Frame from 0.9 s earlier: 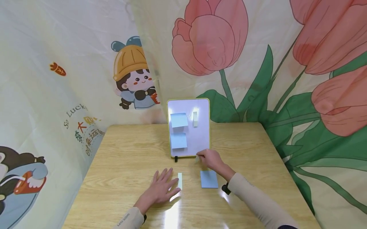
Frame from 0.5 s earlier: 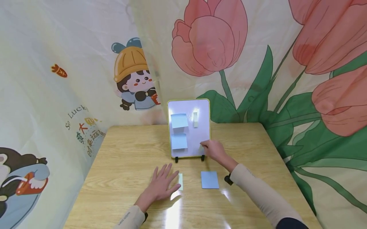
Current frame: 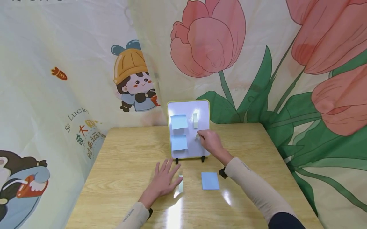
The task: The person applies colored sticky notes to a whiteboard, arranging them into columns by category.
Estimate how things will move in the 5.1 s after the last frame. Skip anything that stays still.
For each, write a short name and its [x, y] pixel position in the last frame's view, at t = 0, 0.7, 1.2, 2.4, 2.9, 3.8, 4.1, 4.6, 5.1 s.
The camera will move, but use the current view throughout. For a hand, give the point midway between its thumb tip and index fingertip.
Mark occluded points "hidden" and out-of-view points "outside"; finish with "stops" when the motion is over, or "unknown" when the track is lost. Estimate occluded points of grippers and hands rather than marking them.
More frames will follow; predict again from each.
left hand: [180, 172] [180, 168] [181, 160] [187, 162] [189, 153] [197, 143] unknown
right hand: [198, 135] [196, 131] [196, 133] [195, 142] stops

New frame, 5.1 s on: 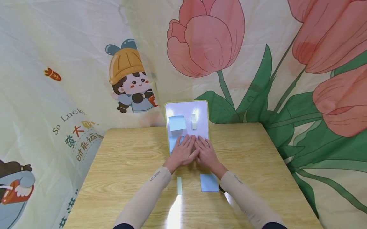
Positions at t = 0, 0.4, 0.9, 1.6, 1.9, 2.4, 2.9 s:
right hand: [193, 147] [193, 145] [193, 148] [193, 145] [194, 149] [195, 155] [195, 147]

